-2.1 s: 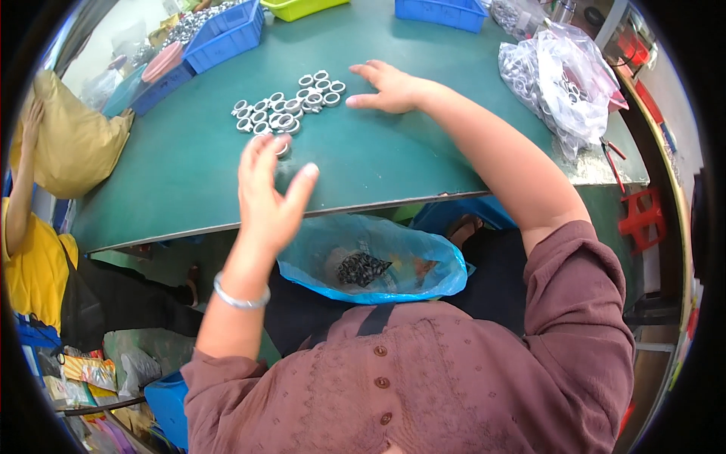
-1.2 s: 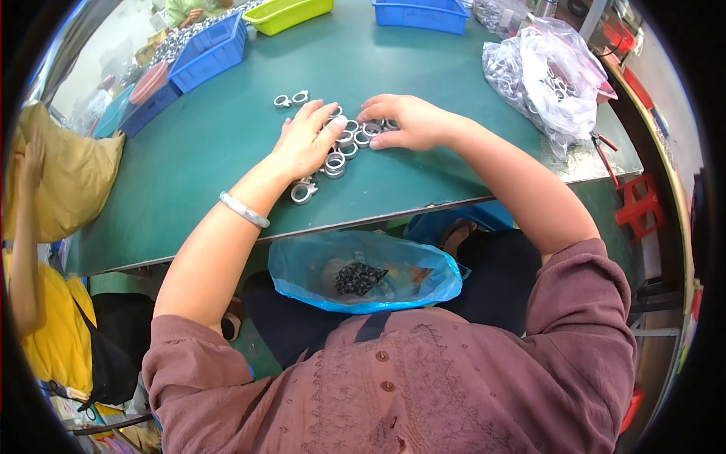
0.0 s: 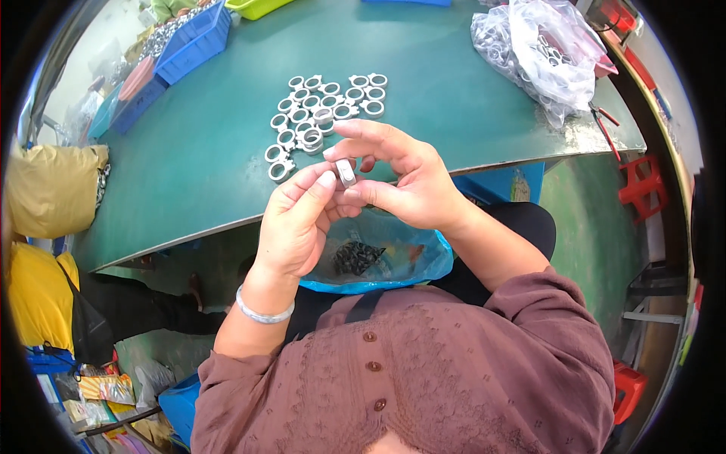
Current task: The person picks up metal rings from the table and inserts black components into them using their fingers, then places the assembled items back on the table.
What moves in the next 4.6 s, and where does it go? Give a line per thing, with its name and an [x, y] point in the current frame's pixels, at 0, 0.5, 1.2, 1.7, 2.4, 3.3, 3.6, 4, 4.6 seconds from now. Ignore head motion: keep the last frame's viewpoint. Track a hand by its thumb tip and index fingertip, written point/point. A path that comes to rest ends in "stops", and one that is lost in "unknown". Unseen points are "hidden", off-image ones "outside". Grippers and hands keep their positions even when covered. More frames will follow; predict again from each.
silver metal ring clamp: [345, 173] [341, 186] [343, 189] [343, 188] [338, 187] [464, 65] hidden hidden hidden
silver metal ring clamp: [312, 137] [312, 137] [312, 137] [312, 137] [312, 137] [312, 137] [312, 137] [312, 137] [322, 176]
left hand: [324, 174]/[345, 164] [319, 191]/[336, 185] [321, 194]/[340, 190] [316, 189]/[339, 190] [312, 181]/[335, 186] [315, 188]/[338, 191] [336, 200]/[350, 200] [314, 208]/[330, 210] [307, 194]/[330, 189]
right hand: [358, 187]/[341, 127] [360, 192]/[337, 160] [363, 189]/[340, 169] [363, 189]/[343, 173] [359, 199]/[351, 187] [482, 82]/[484, 77] [568, 41]/[575, 40] [327, 146]/[326, 115] [333, 186]/[320, 166]

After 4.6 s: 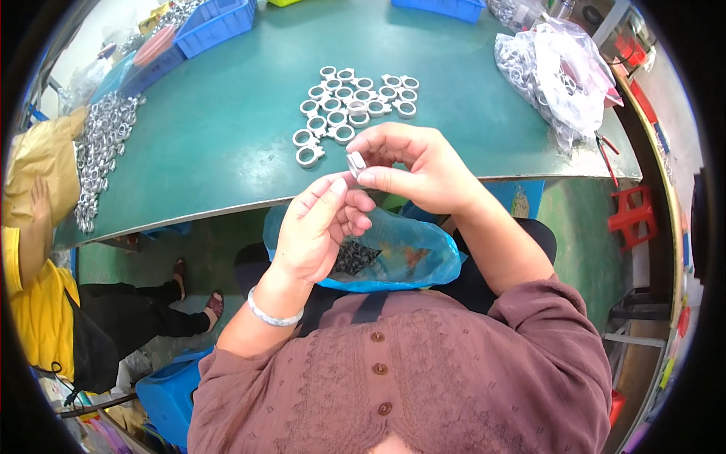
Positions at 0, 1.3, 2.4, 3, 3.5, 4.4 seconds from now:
silver metal ring clamp: [357, 165] [377, 182] [383, 189] [387, 196] stops
left hand: [336, 181]/[358, 180] [344, 180]/[369, 188] [356, 185]/[379, 193] [360, 191]/[380, 195] [364, 197]/[380, 204] [363, 197]/[384, 201]
right hand: [366, 176]/[354, 154] [398, 183]/[381, 165] unknown

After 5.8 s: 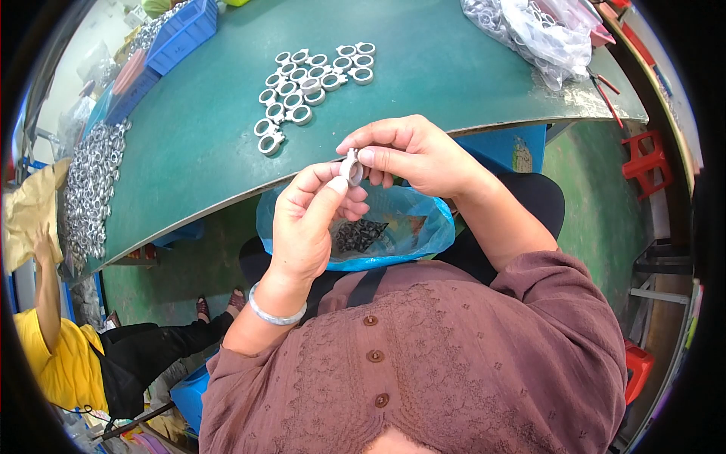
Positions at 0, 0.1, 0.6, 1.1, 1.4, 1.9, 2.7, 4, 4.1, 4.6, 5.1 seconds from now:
silver metal ring clamp: [352, 170] [352, 170] [355, 164] outside hidden hidden hidden hidden hidden hidden hidden
silver metal ring clamp: [362, 75] [362, 75] [362, 75] [362, 75] [362, 75] [368, 73] [333, 155] [340, 157] [340, 157] [342, 156] [356, 159]
left hand: [337, 179]/[351, 171] [332, 175]/[348, 168] [327, 168]/[345, 163] [323, 184]/[337, 180] [327, 186]/[339, 182] [323, 192]/[335, 188] [322, 161]/[340, 158] [320, 165]/[332, 158] [320, 165]/[332, 158] [318, 163]/[338, 162] [336, 169]/[355, 164]
right hand: [363, 154]/[342, 151] [363, 152]/[345, 154] [369, 149]/[361, 156] outside outside [364, 83]/[369, 66] [349, 163]/[327, 141] [360, 148]/[342, 138] [359, 148]/[343, 138] [359, 144]/[342, 137] [364, 139]/[342, 136]

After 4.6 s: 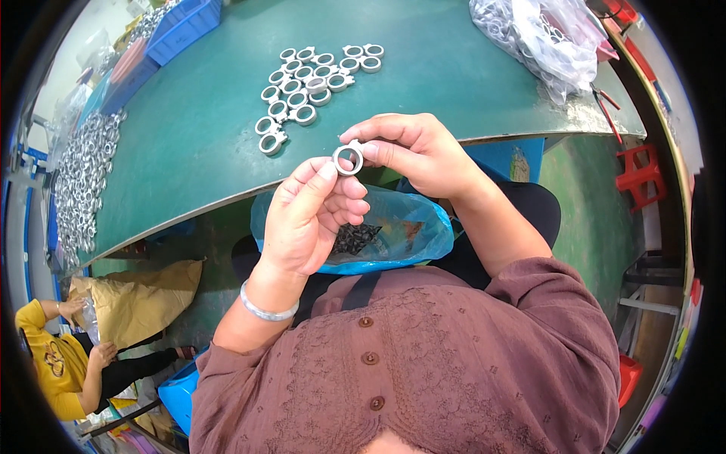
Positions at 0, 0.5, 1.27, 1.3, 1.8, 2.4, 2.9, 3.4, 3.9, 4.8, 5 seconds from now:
silver metal ring clamp: [347, 160] [362, 164] [362, 167] [362, 167] [359, 166] [353, 163] [356, 163] [363, 166] [363, 161] [339, 160] [337, 158]
left hand: [322, 167]/[342, 166] [341, 173]/[361, 169] [336, 169]/[359, 173] [335, 169]/[359, 172] [334, 165]/[357, 164] [319, 160]/[369, 174] [318, 160]/[371, 175] [354, 175]/[360, 162] [350, 173]/[355, 165] [322, 160]/[338, 163] [319, 159]/[335, 162]
right hand: [365, 149]/[347, 140] [371, 144]/[348, 140] [372, 145]/[357, 147] [372, 145]/[358, 147] [372, 143]/[365, 149] [367, 141]/[369, 158] [368, 141]/[370, 158] [373, 145]/[357, 148] [374, 145]/[355, 142] [376, 159]/[353, 150] [381, 161]/[356, 153]

